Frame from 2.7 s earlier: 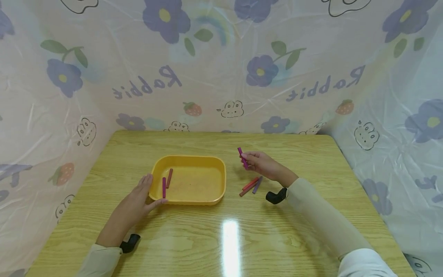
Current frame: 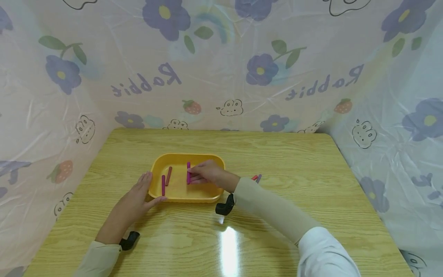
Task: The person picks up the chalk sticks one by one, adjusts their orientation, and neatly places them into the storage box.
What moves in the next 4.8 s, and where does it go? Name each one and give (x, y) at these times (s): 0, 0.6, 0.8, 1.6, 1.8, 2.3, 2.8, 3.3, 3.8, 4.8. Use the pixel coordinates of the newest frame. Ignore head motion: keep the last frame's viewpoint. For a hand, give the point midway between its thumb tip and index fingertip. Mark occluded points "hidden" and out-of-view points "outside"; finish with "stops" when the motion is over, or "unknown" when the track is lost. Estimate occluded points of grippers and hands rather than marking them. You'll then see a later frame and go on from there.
magenta chalk stick: (189, 173) (179, 181) (177, 184) (176, 186) (176, 186) (171, 188) stops
right hand: (188, 173) (179, 181) (176, 184) (175, 186) (175, 187) (175, 187) (175, 186) (176, 184) (186, 172) (246, 164)

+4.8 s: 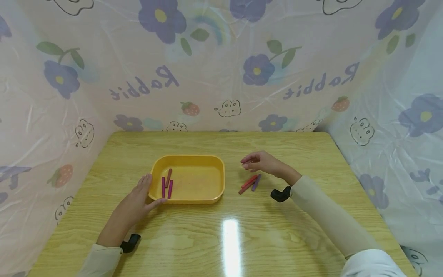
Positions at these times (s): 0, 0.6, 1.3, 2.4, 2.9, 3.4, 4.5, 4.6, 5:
coral red chalk stick: (249, 182) (249, 182) (249, 183) (249, 179) (248, 166) (246, 163) (222, 160) (217, 161) (205, 165)
right hand: (245, 164) (249, 180) (251, 186) (250, 182) (248, 166) (247, 161) (223, 159) (218, 160) (205, 165)

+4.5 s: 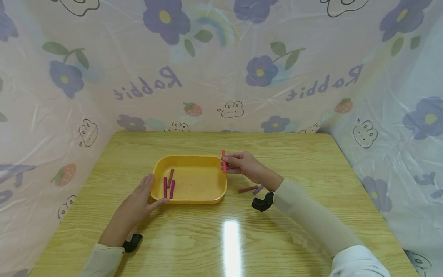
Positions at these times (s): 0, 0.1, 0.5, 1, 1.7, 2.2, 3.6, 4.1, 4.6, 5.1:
coral red chalk stick: (224, 161) (219, 162) (207, 166) (200, 169) (188, 171) (182, 173) (182, 176) stops
right hand: (225, 160) (220, 160) (207, 166) (200, 169) (188, 170) (182, 173) (181, 176) stops

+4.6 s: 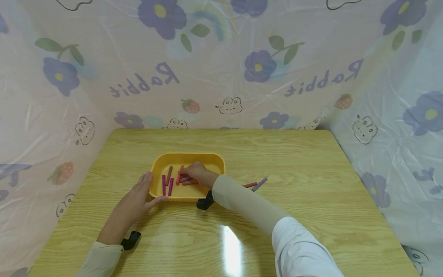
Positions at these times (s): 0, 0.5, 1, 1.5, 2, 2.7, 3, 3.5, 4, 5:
brown chalk stick: (250, 185) (250, 185) (250, 185) (250, 185) (250, 185) (250, 185) (250, 185) (245, 186) (245, 187) (234, 159)
right hand: (179, 174) (179, 174) (180, 175) (180, 173) (174, 168) (221, 155) (239, 163) (244, 187) (246, 190) (235, 156)

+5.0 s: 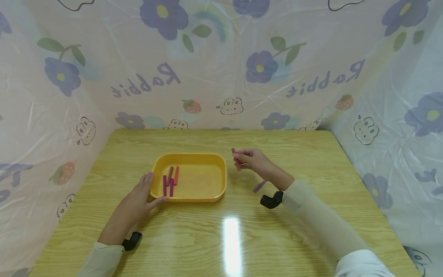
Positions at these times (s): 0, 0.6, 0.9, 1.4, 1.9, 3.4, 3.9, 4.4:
brown chalk stick: (236, 159) (217, 162) (211, 164) (201, 168) (192, 173) (184, 186) (181, 186) (179, 187)
right hand: (236, 157) (218, 160) (210, 161) (200, 166) (193, 170) (183, 183) stops

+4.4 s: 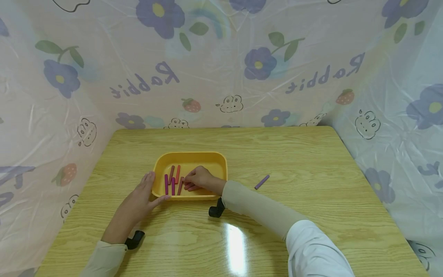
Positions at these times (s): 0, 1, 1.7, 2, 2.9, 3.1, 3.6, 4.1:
right hand: (183, 182) (189, 172) (229, 156) (246, 160) (262, 186) (262, 187) (261, 187) (260, 175)

